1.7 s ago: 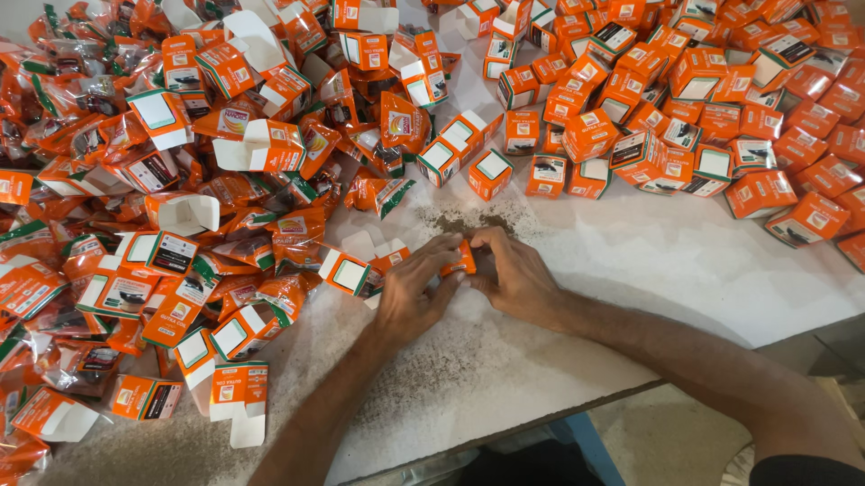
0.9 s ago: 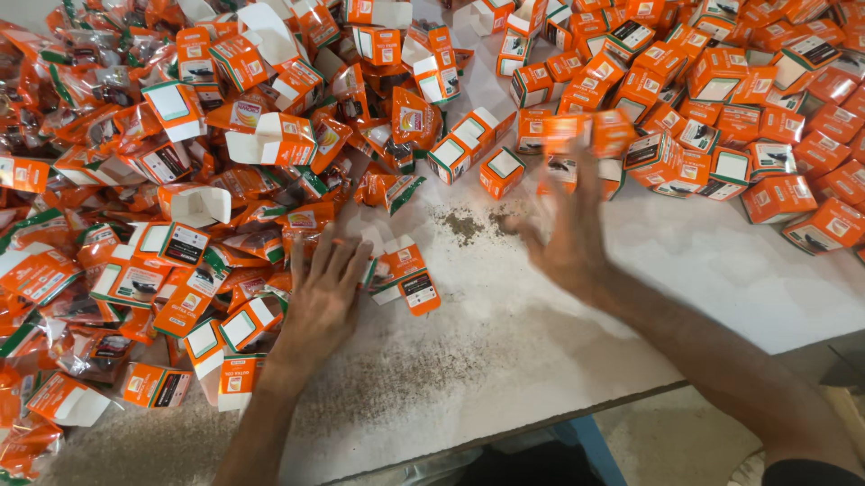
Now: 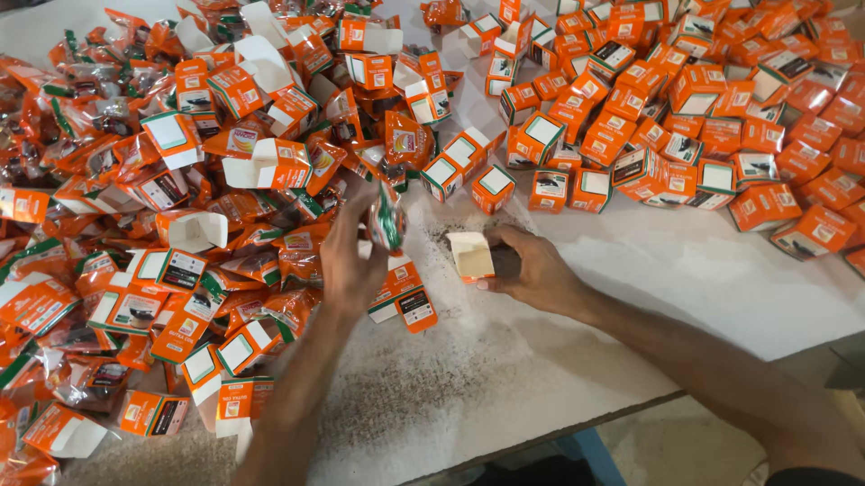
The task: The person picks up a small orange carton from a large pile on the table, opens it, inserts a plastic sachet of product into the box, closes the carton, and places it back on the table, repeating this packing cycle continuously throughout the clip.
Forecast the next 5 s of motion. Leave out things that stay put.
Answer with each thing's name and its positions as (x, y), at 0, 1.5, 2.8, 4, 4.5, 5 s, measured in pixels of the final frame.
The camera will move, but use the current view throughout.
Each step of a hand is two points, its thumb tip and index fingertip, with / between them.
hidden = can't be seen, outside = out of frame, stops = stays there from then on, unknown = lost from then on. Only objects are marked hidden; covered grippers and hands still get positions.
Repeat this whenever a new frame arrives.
small orange carton: (472, 257) (456, 253) (457, 270) (465, 279) (572, 163) (554, 231)
orange plastic sachet: (387, 219) (460, 259) (456, 272) hidden hidden hidden
small orange carton: (443, 175) (443, 175) (443, 175) (443, 175) (447, 172) (479, 265)
small orange carton: (466, 150) (466, 150) (466, 150) (466, 150) (466, 150) (479, 212)
left hand: (390, 245)/(383, 212) (461, 266)/(450, 230) (441, 267)/(459, 255) (461, 305)/(457, 295) (454, 194)/(445, 158) (489, 219)/(470, 164)
right hand: (480, 287)/(479, 241) (467, 295)/(470, 239) (477, 296)/(461, 260) (469, 299)/(464, 275) (489, 250)/(490, 207) (474, 288)/(472, 234)

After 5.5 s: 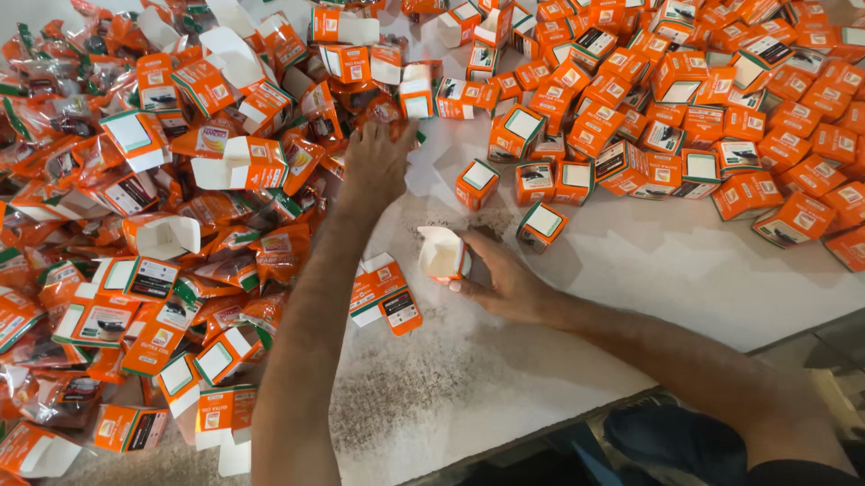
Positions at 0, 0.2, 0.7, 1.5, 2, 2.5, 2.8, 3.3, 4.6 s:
small orange carton: (443, 254) (442, 257) (436, 248) (438, 257) (439, 263) (444, 263) (448, 265) (495, 178) (598, 230)
small orange carton: (418, 94) (418, 94) (418, 94) (418, 94) (418, 94) (418, 94) (418, 94) (418, 94) (476, 218)
orange plastic sachet: (388, 119) (378, 201) (434, 276) (444, 256) (440, 265) hidden hidden hidden hidden
left hand: (408, 162)/(407, 127) (410, 151)/(404, 134) (438, 280)/(434, 263) (440, 256)/(433, 251) (433, 257)/(439, 252) (443, 286)/(440, 266) (434, 287)/(442, 275) (375, 244)/(396, 205) (442, 240)/(426, 207)
right hand: (452, 284)/(449, 238) (452, 287)/(448, 239) (449, 296)/(444, 251) (453, 289)/(455, 241) (458, 289)/(447, 260) (451, 289)/(463, 246) (452, 289)/(456, 256) (488, 222)/(496, 204) (472, 256)/(489, 202)

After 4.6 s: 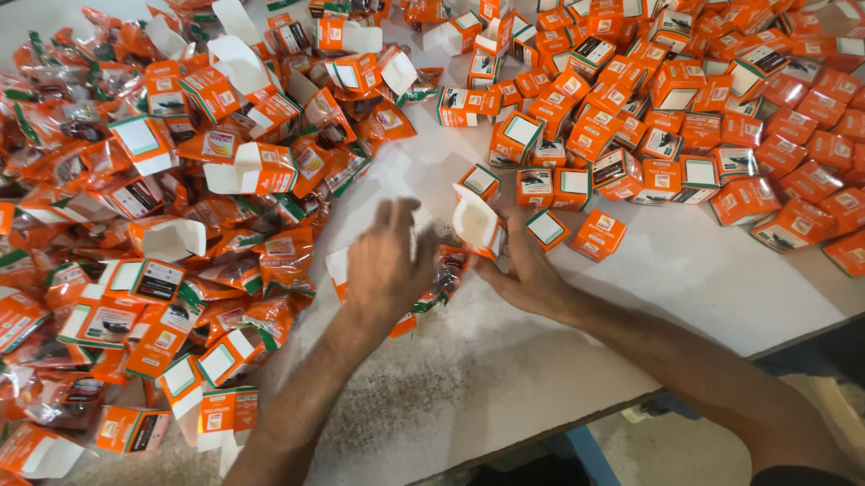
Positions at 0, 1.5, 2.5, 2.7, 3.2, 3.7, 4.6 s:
small orange carton: (477, 223) (439, 259) (440, 260) (440, 263) (447, 265) (449, 269) hidden
small orange carton: (478, 184) (478, 184) (478, 184) (478, 184) (478, 184) (478, 184) (556, 126)
left hand: (444, 243)/(427, 211) (435, 258)/(428, 236) (433, 268)/(439, 252) (426, 254)/(438, 256) (443, 289)/(443, 263) (436, 294)/(444, 283) (405, 278)/(391, 250)
right hand: (474, 260)/(490, 207) (446, 300)/(449, 246) (455, 295)/(447, 260) (454, 294)/(447, 262) (449, 291)/(470, 251) (450, 295)/(450, 244) (541, 135)/(557, 91)

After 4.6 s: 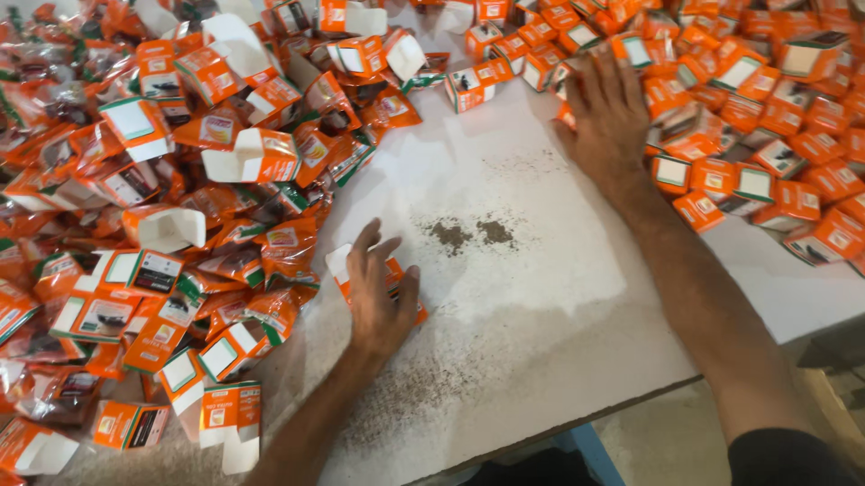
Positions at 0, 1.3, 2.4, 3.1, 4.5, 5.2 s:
flattened orange carton: (374, 281) (374, 281) (374, 281) (374, 281) (374, 281) (395, 304)
small orange carton: hidden (483, 165) (443, 228) (441, 243) (444, 250) (456, 228)
small orange carton: hidden hidden hidden hidden (378, 189) (365, 178)
small orange carton: hidden hidden (379, 400) (379, 400) (372, 399) (303, 401)
left hand: (412, 271)/(399, 242) (441, 161)/(446, 134) (453, 253)/(448, 242) (441, 244)/(437, 232) (406, 314)/(389, 278) (425, 317)/(411, 269)
right hand: (552, 124)/(571, 78) (483, 205)/(496, 143) (458, 278)/(450, 212) (461, 276)/(453, 236) (465, 269)/(463, 254) (471, 249)/(473, 228)

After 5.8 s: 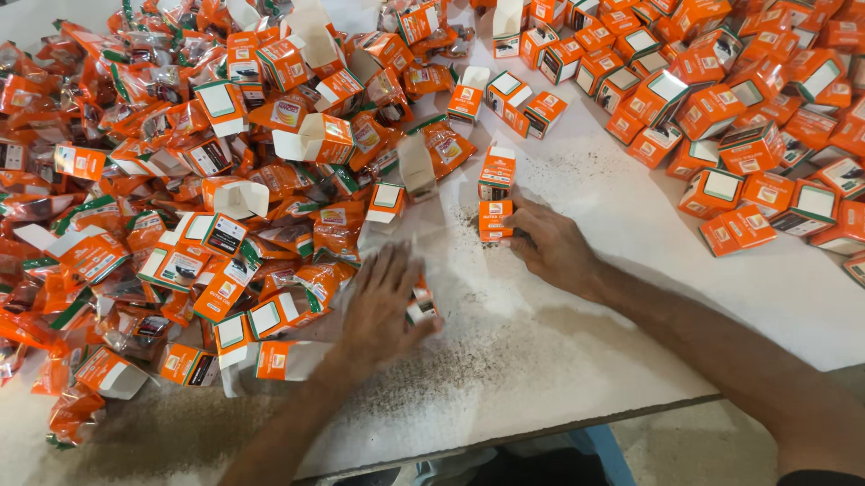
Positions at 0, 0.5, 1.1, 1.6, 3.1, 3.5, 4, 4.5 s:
flattened orange carton: (419, 300) (410, 405) (84, 356) (95, 373) stops
small orange carton: (496, 220) (491, 221) (492, 220) (556, 163) (606, 138) stops
small orange carton: (416, 165) (416, 165) (416, 165) (416, 165) (498, 251) (491, 227) (483, 237) (485, 240)
orange plastic sachet: (447, 146) (447, 146) (447, 146) (447, 146) (474, 228) (497, 241) (483, 238) hidden
small orange carton: (497, 169) (497, 169) (497, 169) (498, 154) (484, 114) stops
left hand: (444, 324)/(418, 260) (471, 457)/(463, 416) (154, 351)/(94, 351) (445, 248)/(430, 210) (480, 251)/(486, 235) (496, 255)/(496, 236) (485, 233)/(483, 226) (477, 229)/(479, 231)
right hand: (509, 245)/(512, 226) (509, 241)/(516, 219) (509, 244)/(500, 221) (555, 193)/(556, 167) (503, 264)/(500, 234) (496, 270)/(498, 221) (498, 269)/(503, 218) (501, 267)/(490, 235)

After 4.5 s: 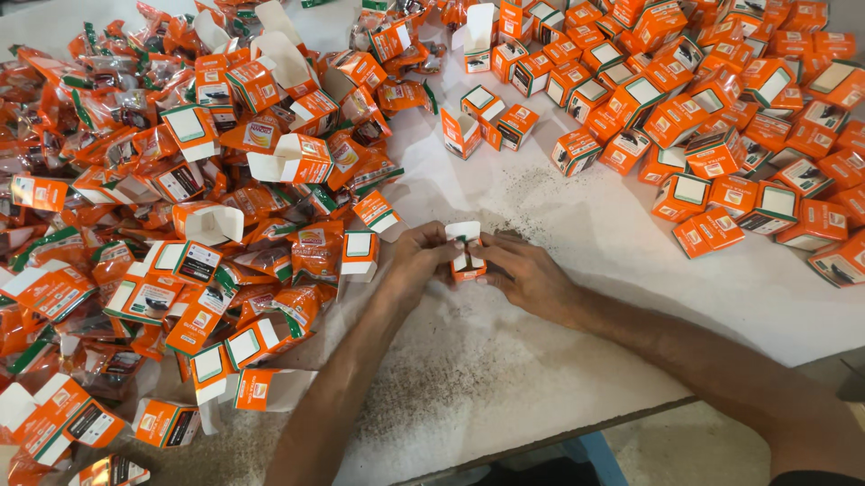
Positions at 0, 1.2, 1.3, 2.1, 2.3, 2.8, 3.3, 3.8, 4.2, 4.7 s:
small orange carton: (466, 254) (488, 221) (530, 170) (533, 146) stops
small orange carton: (359, 254) (359, 254) (364, 251) (389, 238) (479, 170) (492, 162) stops
small orange carton: (377, 213) (377, 213) (363, 203) (472, 254) (473, 254) (463, 266) (461, 265) (452, 266) (457, 264) (459, 264)
orange plastic sachet: (315, 251) (315, 251) (315, 251) (315, 251) (324, 249) (346, 244) (464, 269) (455, 267) hidden hidden
left hand: (458, 243)/(461, 245) (424, 258)/(436, 226) (403, 237)/(412, 207) (407, 256)/(360, 220) (376, 248)/(331, 220) (358, 258)/(349, 238) (465, 294)/(469, 265) (458, 261)/(455, 245) (450, 264)/(458, 253) (453, 262)/(457, 243)
right hand: (484, 280)/(472, 249) (506, 244)/(501, 217) (511, 228)/(524, 184) (470, 290)/(481, 219) (473, 289)/(479, 219) (472, 300)/(466, 249) (473, 299)/(466, 251) (470, 299)/(467, 241) (470, 294)/(463, 255) (469, 293)/(470, 259)

